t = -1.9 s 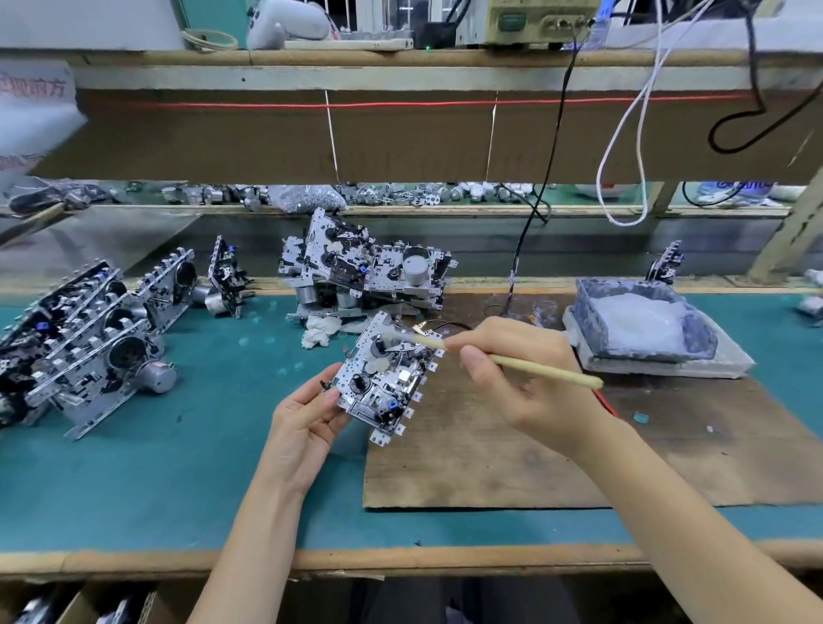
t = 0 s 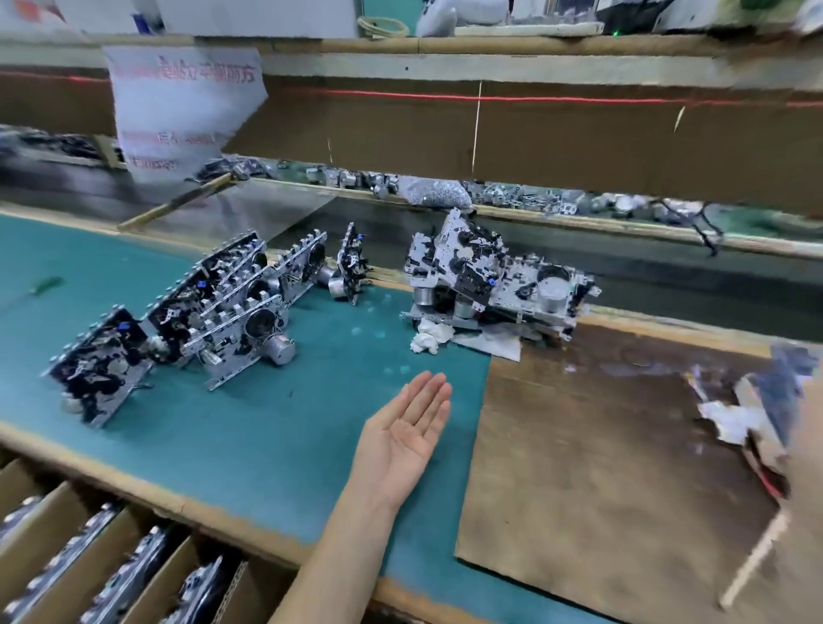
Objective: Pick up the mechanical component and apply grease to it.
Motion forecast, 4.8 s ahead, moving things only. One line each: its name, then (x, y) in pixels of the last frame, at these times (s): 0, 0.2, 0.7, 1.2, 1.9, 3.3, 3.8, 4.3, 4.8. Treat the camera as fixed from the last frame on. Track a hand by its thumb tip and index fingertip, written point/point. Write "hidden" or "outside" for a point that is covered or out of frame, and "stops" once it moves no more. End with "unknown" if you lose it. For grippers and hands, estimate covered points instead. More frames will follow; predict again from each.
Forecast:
metal cassette mechanism: hidden hidden hidden hidden (517, 417) outside hidden hidden hidden

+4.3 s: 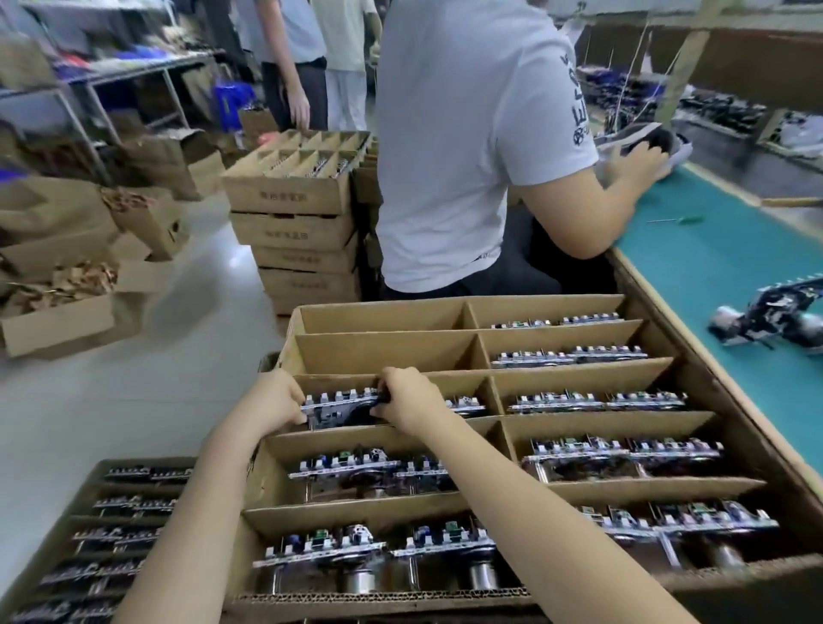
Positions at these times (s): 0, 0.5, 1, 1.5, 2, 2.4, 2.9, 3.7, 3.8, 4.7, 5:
metal cassette mechanism: (343, 407) (325, 418) hidden hidden hidden hidden hidden hidden hidden hidden hidden
left hand: (305, 419)/(299, 415) (467, 336)/(474, 329) outside outside outside outside outside outside outside outside outside
right hand: (372, 406)/(383, 386) (482, 326)/(478, 320) outside outside unknown

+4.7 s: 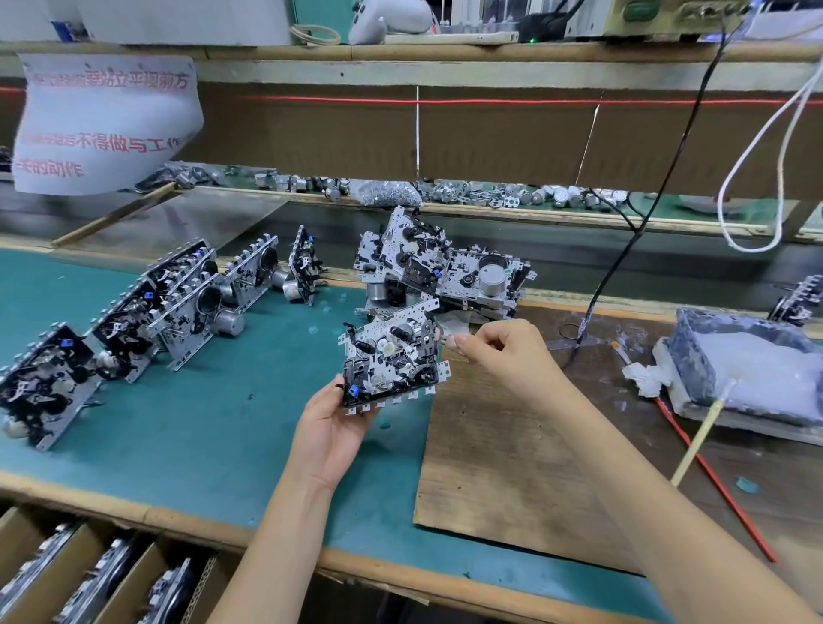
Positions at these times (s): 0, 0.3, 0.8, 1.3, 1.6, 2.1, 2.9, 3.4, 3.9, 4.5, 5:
metal cassette mechanism: (392, 359) (394, 357) (387, 361) (398, 363) (413, 365) (417, 370) (416, 373) (414, 370) (413, 372) (398, 375) (397, 368)
wooden grease brush: (701, 435) (701, 435) (701, 435) (701, 435) (701, 435) (765, 424) (508, 398) (473, 375) (467, 381) (420, 347) (427, 357)
black power cable with connector: (592, 309) (596, 311) (618, 309) stops
left hand: (351, 382)/(368, 373) (350, 379)/(369, 372) (355, 374)/(380, 374) (363, 375)/(387, 371) (359, 377)/(386, 376) (360, 376)/(383, 384) (368, 377)/(396, 374) (366, 377)/(393, 373) (365, 376)/(393, 374) (366, 378)/(392, 372) (361, 378)/(384, 370)
right hand: (449, 334)/(482, 367) (450, 333)/(482, 366) (386, 402)/(399, 277) (400, 348)/(412, 264) (581, 408)/(618, 418) (727, 400)/(699, 393) (486, 341)/(468, 347) (470, 338)/(457, 342) (473, 342)/(462, 348) (413, 418)/(412, 321) (429, 352)/(417, 316)

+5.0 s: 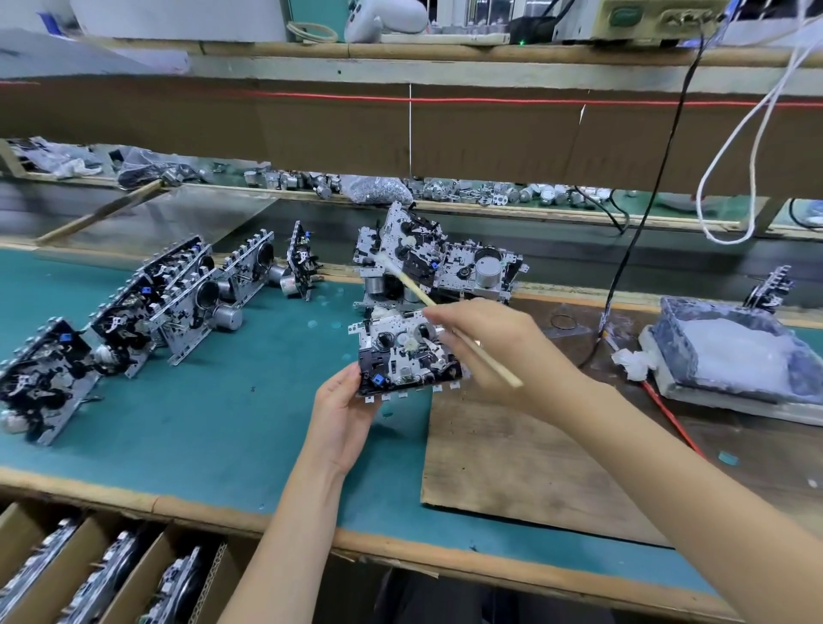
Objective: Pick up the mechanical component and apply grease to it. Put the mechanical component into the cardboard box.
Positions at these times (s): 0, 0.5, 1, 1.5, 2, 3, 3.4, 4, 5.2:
metal cassette mechanism: (405, 352) (405, 350) (405, 351) (405, 351) (411, 352) (410, 349) (408, 336) hidden hidden
wooden grease brush: (453, 327) (474, 360) (471, 367) (474, 369) (502, 346) (684, 428) stops
left hand: (365, 368)/(389, 358) (359, 363)/(387, 362) (361, 362)/(389, 361) (362, 364)/(390, 361) (360, 365)/(387, 367) (358, 363)/(385, 363) (382, 358)/(395, 357) unknown
right hand: (436, 336)/(423, 303) (447, 349)/(441, 355) (455, 364)/(447, 355) (458, 368)/(446, 361) (492, 350)/(472, 340) (516, 391)/(514, 403) (377, 375)/(373, 369) unknown

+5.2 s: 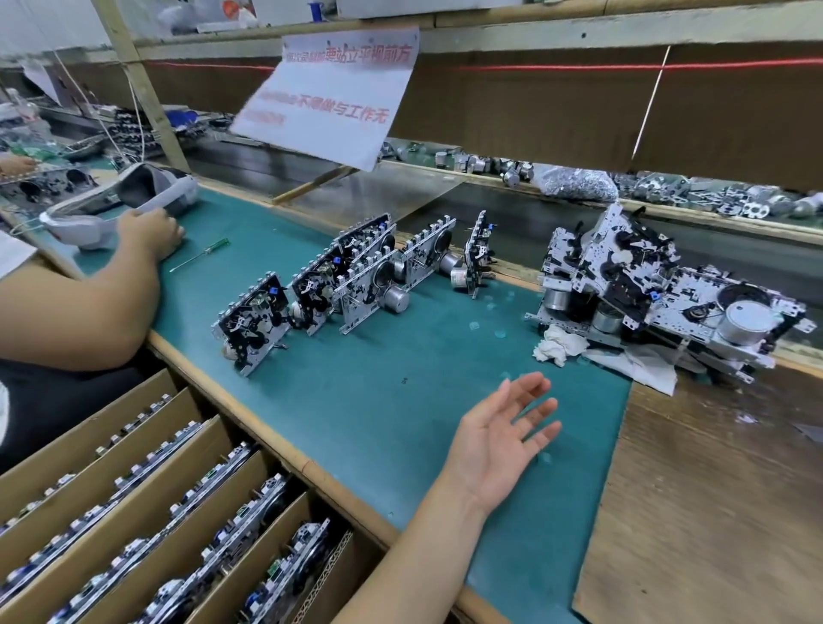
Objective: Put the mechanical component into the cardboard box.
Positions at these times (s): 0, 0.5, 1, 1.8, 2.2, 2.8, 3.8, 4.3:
metal cassette mechanism: hidden hidden hidden hidden hidden hidden (632, 423) (507, 392)
black power cable with connector: outside outside outside outside outside outside outside (701, 430)

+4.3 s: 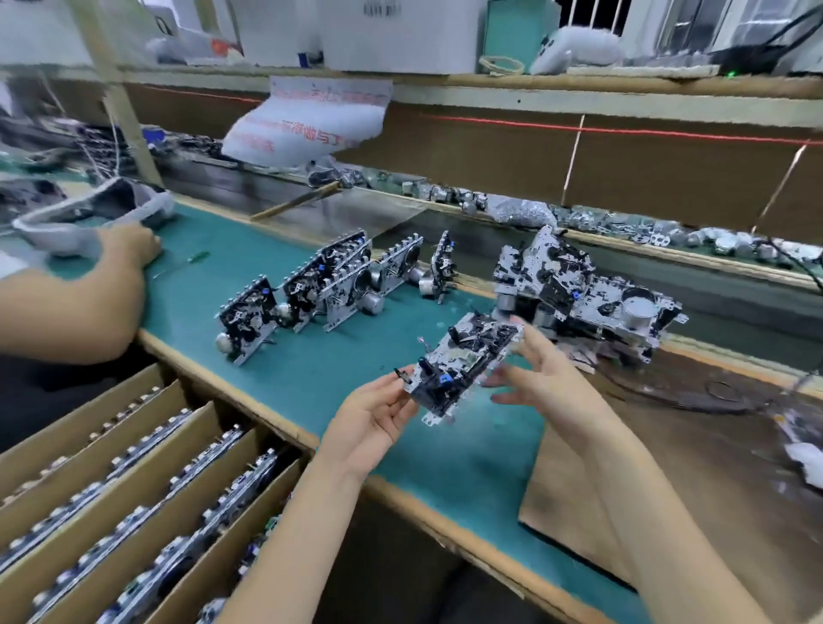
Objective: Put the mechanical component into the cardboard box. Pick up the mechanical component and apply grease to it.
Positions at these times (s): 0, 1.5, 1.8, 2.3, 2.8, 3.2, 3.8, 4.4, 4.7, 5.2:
metal cassette mechanism: (463, 364) outside outside outside outside outside hidden hidden hidden hidden
metal cassette mechanism: (247, 320) (247, 320) (247, 320) (247, 320) (251, 308) (263, 339) (404, 335) (451, 350) (464, 359) (457, 353)
black power cable with connector: (797, 383) (797, 383) (797, 383) (797, 383) (797, 383) (797, 383) (797, 383) (797, 383) (797, 383) (794, 360)
left hand: (404, 386)/(419, 376) outside outside (180, 350)/(163, 341) (234, 317)/(224, 322) (242, 326)/(227, 336) (381, 349)/(396, 360) (402, 356)/(429, 366) (420, 379)/(440, 370) (420, 379)/(436, 364)
right hand: (491, 361)/(500, 319) outside outside (209, 358)/(212, 352) (313, 340)/(313, 330) (319, 327)/(324, 317) (425, 314)/(399, 332) (488, 310)/(488, 331) (498, 311)/(483, 325) (589, 332)/(582, 352)

